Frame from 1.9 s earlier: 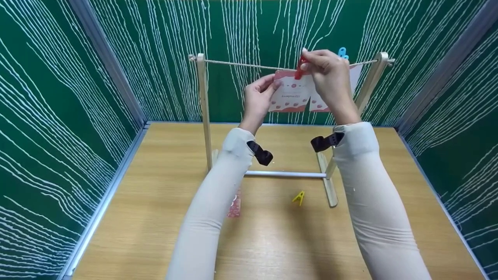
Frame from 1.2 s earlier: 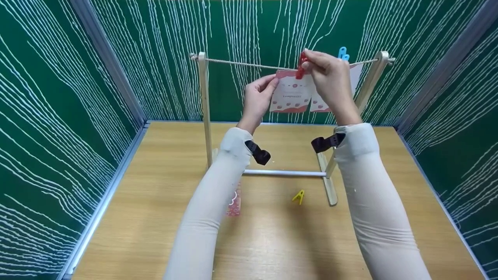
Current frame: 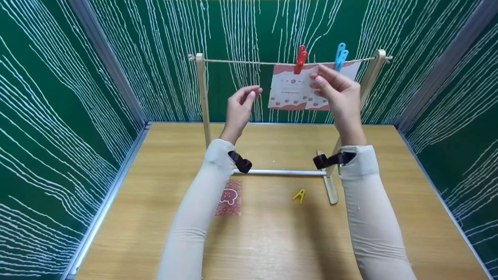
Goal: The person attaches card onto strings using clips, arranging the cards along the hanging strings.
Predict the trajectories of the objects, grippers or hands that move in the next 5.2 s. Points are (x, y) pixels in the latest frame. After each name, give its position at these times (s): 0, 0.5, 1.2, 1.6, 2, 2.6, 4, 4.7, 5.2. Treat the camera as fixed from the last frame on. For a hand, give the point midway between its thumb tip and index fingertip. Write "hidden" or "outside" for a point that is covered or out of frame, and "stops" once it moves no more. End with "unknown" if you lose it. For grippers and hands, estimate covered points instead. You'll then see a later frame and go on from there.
left hand: (267, 88) (258, 109) (246, 141) (243, 156) (237, 166) (232, 174) (231, 181) stops
right hand: (328, 71) (323, 95) (319, 131) (316, 148) (315, 161) (315, 179) (310, 195) stops

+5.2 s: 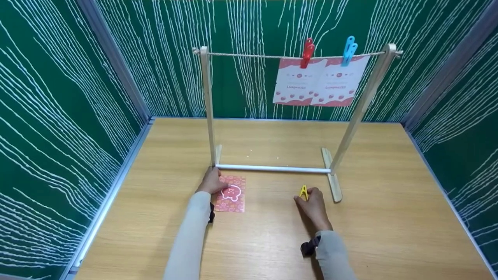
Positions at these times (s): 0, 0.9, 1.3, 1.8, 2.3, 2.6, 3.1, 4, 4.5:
red bear card: (231, 194) (232, 194) (232, 195) (233, 194) (234, 188) (237, 178) (240, 158) (245, 126) (246, 111)
yellow clothespin: (304, 193) (303, 193) (305, 193) (305, 191) (299, 185) (294, 178) (282, 161) (273, 122) (273, 98)
left hand: (235, 179) (236, 180) (237, 178) (238, 175) (238, 166) (238, 158) (238, 141) (241, 110) (241, 94)
right hand: (312, 194) (314, 195) (315, 191) (318, 185) (312, 178) (306, 171) (295, 155) (287, 118) (287, 92)

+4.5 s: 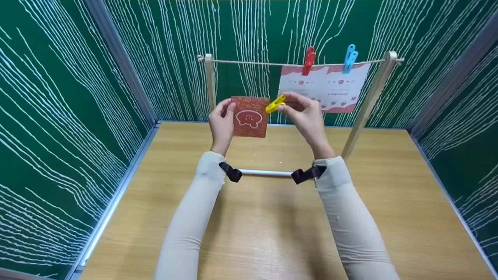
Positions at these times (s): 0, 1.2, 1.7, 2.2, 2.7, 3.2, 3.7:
red bear card: (249, 117) (252, 90) stops
yellow clothespin: (275, 104) (270, 63) (268, 55) (261, 56) (257, 60) stops
left hand: (244, 100) (244, 72) stops
right hand: (289, 99) (286, 55) (284, 46) (276, 46) (268, 48) (265, 49) (264, 52)

